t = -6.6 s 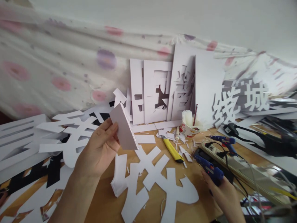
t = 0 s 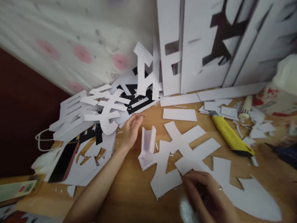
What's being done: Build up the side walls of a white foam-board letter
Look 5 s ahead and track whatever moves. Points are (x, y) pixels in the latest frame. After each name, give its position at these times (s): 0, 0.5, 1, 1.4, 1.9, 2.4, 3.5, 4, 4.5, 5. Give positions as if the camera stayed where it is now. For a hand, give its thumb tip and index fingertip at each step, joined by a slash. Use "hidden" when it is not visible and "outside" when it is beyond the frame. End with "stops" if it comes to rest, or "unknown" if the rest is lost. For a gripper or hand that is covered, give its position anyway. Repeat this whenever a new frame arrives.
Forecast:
left hand: (141, 117)/(145, 119) (144, 121)/(147, 124) (144, 120)/(147, 124) (150, 126)/(151, 121) (153, 140)/(154, 122) (150, 129)/(154, 120) (154, 139)/(155, 122) (151, 133)/(155, 122) (153, 126)/(156, 128) (155, 127)/(155, 130)
right hand: (191, 184)/(187, 178) (147, 123)/(150, 123) (149, 126)/(152, 131) (148, 126)/(153, 133) (149, 126)/(153, 133) (166, 115)/(164, 121) (151, 125)/(149, 127) (159, 118)/(157, 127) (173, 108)/(175, 126) (173, 108)/(174, 125)

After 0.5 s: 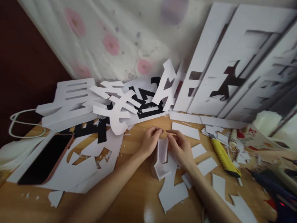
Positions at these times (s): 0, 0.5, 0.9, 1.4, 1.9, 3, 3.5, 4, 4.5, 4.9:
left hand: (161, 129)/(163, 133) (159, 128)/(162, 132) (168, 136)/(168, 132) (169, 150)/(170, 133) (170, 139)/(170, 131) (172, 149)/(170, 133) (170, 144)/(171, 133) (171, 137)/(170, 139) (172, 137)/(169, 140) (171, 137)/(168, 140)
right hand: (167, 133)/(165, 133) (166, 136)/(165, 141) (166, 136)/(166, 143) (167, 136)/(167, 143) (185, 130)/(178, 134) (169, 136)/(165, 137) (179, 131)/(173, 138) (193, 126)/(189, 140) stops

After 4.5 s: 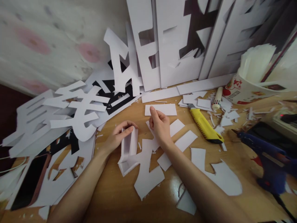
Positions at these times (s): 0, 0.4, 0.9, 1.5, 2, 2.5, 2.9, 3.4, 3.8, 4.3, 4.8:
left hand: (135, 126)/(136, 129) (134, 126)/(137, 129) (136, 136)/(137, 127) (134, 151)/(132, 116) (133, 149)/(133, 116) (131, 142)/(134, 117) (132, 142)/(134, 117) (120, 117)/(127, 120) (124, 121)/(126, 120) (132, 136)/(130, 120) (135, 141)/(133, 119)
right hand: (151, 105)/(154, 122) (150, 105)/(154, 123) (149, 106)/(153, 123) (130, 125)/(133, 128) (130, 125)/(132, 129) (136, 115)/(137, 122) (145, 107)/(151, 125) (138, 115)/(145, 128) (128, 125)/(134, 129) (128, 125)/(135, 129) (127, 128)/(133, 127)

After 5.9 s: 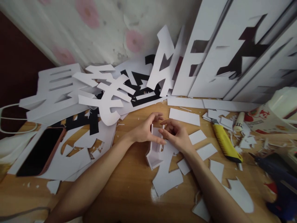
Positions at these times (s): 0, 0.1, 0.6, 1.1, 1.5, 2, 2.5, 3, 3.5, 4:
left hand: (165, 144)/(164, 116) (165, 140)/(164, 115) (164, 139)/(164, 116) (163, 139)/(164, 116) (163, 138)/(164, 117) (162, 130)/(163, 116) (161, 134)/(163, 117) (160, 128)/(163, 117) (156, 120)/(163, 118) (157, 122)/(162, 118)
right hand: (158, 128)/(161, 126) (162, 125)/(161, 125) (159, 127)/(162, 125) (160, 128)/(162, 125) (160, 128)/(161, 126) (174, 120)/(169, 120) (169, 123)/(168, 122) (167, 118)/(164, 121) (187, 117)/(193, 110) (187, 118)/(191, 110)

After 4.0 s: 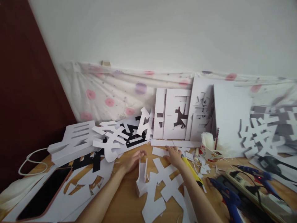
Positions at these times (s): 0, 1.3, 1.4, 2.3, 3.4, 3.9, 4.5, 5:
white foam-board letter: (168, 185) (168, 185) (168, 185) (175, 183) stops
white foam strip: (162, 152) (168, 186) (167, 187) (167, 186) (158, 189) (158, 185) (156, 184) (150, 179)
yellow utility knife: (193, 172) (193, 172) (193, 172) (193, 172) (193, 172) (193, 172) (193, 172) (189, 166)
left hand: (142, 154)/(146, 153) (138, 203)/(126, 179) (138, 203)/(126, 182) (146, 182)/(139, 165) (162, 181)/(158, 183) (165, 191)/(160, 186) (160, 183)/(156, 182) (150, 184)/(150, 184)
right hand: (164, 154)/(165, 148) (175, 195)/(171, 179) (173, 198)/(169, 179) (167, 196)/(169, 179) (159, 214)/(158, 183) unknown

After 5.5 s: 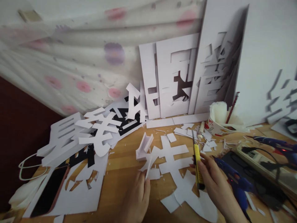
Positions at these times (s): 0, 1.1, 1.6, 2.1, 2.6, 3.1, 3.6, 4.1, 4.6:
white foam-board letter: (173, 167) (172, 171) (163, 175) stops
white foam strip: (148, 168) (138, 171) (133, 177) (133, 178) (137, 171) (139, 165) (141, 162) stops
yellow utility knife: (198, 164) (190, 178) (188, 154) (187, 128) (183, 145) (165, 168) (164, 172) (163, 157) (163, 155)
left hand: (147, 181)/(150, 172) (136, 177)/(139, 175) (130, 182)/(130, 183) (133, 183)/(132, 182) (136, 176)/(137, 173) (138, 173)/(138, 166) (140, 174)/(140, 162) stops
right hand: (198, 161)/(196, 155) (186, 186)/(186, 177) (181, 158)/(183, 156) (181, 133)/(184, 130) (176, 146)/(180, 151) (159, 170)/(159, 172) (160, 174)/(158, 172) (157, 159)/(165, 162) (155, 156)/(164, 159)

